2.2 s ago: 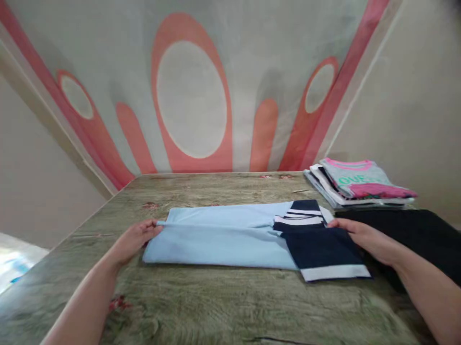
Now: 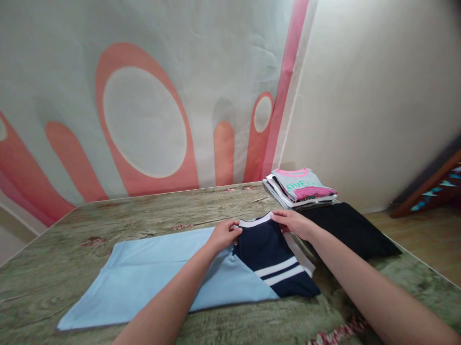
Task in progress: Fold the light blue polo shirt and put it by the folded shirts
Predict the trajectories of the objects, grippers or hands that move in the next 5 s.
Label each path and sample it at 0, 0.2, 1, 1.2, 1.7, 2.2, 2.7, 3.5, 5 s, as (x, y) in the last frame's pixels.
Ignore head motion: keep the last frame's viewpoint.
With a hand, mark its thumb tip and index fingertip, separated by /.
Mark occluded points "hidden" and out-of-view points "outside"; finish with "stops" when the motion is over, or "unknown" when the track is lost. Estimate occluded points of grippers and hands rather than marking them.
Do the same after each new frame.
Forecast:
left hand: (244, 230)/(244, 228) (241, 233)/(242, 226) (246, 247)/(246, 224) (243, 246)/(247, 225) (241, 248)/(250, 242) (239, 254)/(248, 242) (241, 251)/(254, 253) (254, 267)/(258, 266) (245, 261)/(253, 262)
right hand: (270, 214)/(269, 215) (274, 227)/(269, 219) (278, 239)/(274, 229) (280, 240)/(277, 235) (290, 240)/(285, 242) (289, 239)/(283, 239) (296, 248)/(281, 251) (298, 247)/(289, 253) (291, 249)/(287, 251)

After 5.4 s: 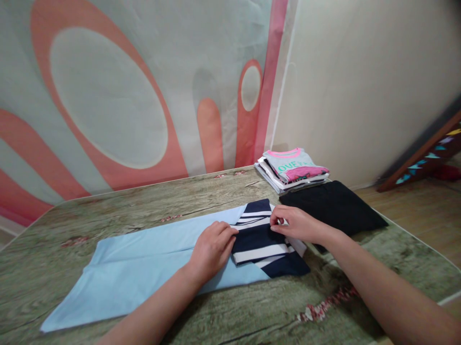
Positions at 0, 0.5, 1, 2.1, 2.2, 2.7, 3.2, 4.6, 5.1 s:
left hand: (234, 240)/(239, 236) (231, 237)/(231, 236) (231, 236)/(231, 236) (235, 240)/(236, 242) (246, 259)/(243, 255) (239, 254)/(240, 253) (238, 237)/(235, 243) (228, 247)/(244, 242) (160, 256)/(168, 238)
right hand: (275, 228)/(275, 229) (272, 228)/(272, 227) (273, 227)/(274, 226) (276, 225)/(277, 223) (279, 241)/(280, 236) (291, 255)/(278, 249) (278, 240)/(272, 237) (265, 232)/(266, 234) (258, 266)/(249, 244)

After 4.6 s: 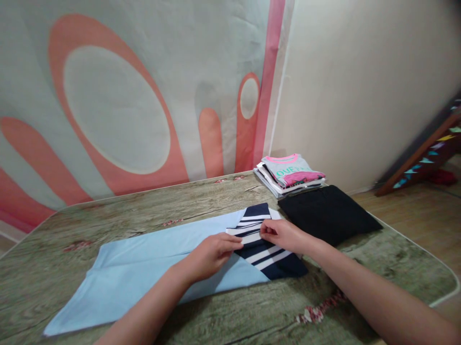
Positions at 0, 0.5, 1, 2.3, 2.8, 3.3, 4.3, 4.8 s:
light blue polo shirt: (187, 261) (186, 264) (182, 260) (204, 262) (204, 277) (205, 289) (208, 257) (210, 257)
left hand: (229, 249)/(245, 244) (162, 260)/(170, 241) (150, 314)/(157, 283) outside/(205, 344) unknown
right hand: (264, 235)/(265, 237) (258, 268)/(249, 247) (242, 204)/(230, 200) (236, 340)/(219, 321) outside outside (244, 283)/(254, 285) (248, 287)/(260, 292)

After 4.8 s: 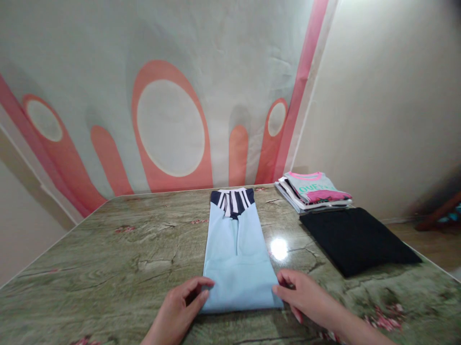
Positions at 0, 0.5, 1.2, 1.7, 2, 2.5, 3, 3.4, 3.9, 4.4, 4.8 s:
light blue polo shirt: (238, 253) (237, 252) (236, 249) (235, 243) (236, 228) (238, 265) (238, 277) (234, 246) (236, 243) (236, 240) (235, 239)
left hand: (209, 292)/(214, 288) (212, 271)/(217, 260) (234, 339)/(239, 285) (208, 287)/(229, 272) (209, 258)/(220, 249) (200, 329)/(218, 317) unknown
right hand: (272, 287)/(282, 295) (264, 260)/(267, 265) (262, 331)/(245, 284) (268, 278)/(253, 268) (270, 256)/(257, 248) (284, 323)/(266, 314) (292, 314)/(287, 316) (248, 217)/(251, 221) (254, 213)/(253, 217) (254, 217)/(252, 218) (257, 216)/(257, 214)

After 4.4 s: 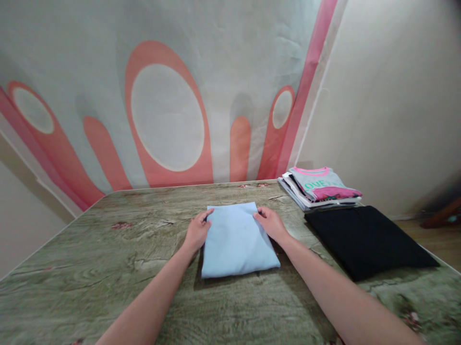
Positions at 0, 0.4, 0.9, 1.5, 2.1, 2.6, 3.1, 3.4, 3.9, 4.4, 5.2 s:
light blue polo shirt: (237, 240) (236, 239) (237, 240) (219, 222) (224, 218) (223, 218) (224, 217) (222, 219) (220, 216) (219, 211) (243, 269)
left hand: (211, 222)/(214, 211) (208, 221)/(211, 208) (240, 238)/(238, 219) (241, 226)/(246, 218) (216, 250)/(221, 233) (214, 246)/(219, 234) (209, 242)/(215, 234) (208, 248)/(213, 238) (200, 245)/(213, 235) (205, 232)/(208, 227) (217, 220)/(217, 216)
right hand: (256, 215)/(254, 215) (259, 214)/(259, 212) (245, 222)/(244, 211) (238, 254)/(231, 261) (247, 243)/(238, 234) (255, 234)/(241, 231) (248, 233)/(239, 231) (245, 241)/(241, 231) (241, 242)/(234, 229) (243, 230)/(237, 225) (258, 213)/(255, 215)

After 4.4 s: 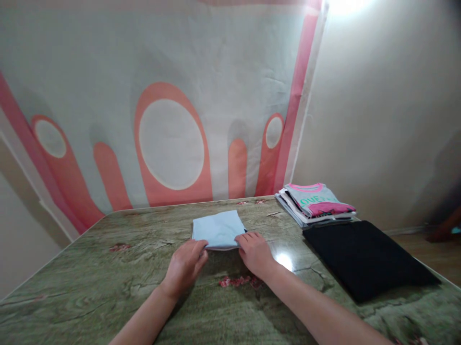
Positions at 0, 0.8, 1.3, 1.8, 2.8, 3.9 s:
light blue polo shirt: (219, 230) (244, 293) (244, 295) (244, 288) (362, 243) (366, 256)
left hand: (205, 252)/(208, 247) (217, 240)/(217, 235) (208, 277)/(206, 262) (221, 276)/(216, 271) (346, 245)/(326, 225) (350, 245)/(330, 235)
right hand: (243, 250)/(237, 245) (257, 232)/(255, 234) (269, 268)/(264, 250) (266, 270)/(263, 262) (378, 227)/(376, 227) (388, 236)/(383, 238)

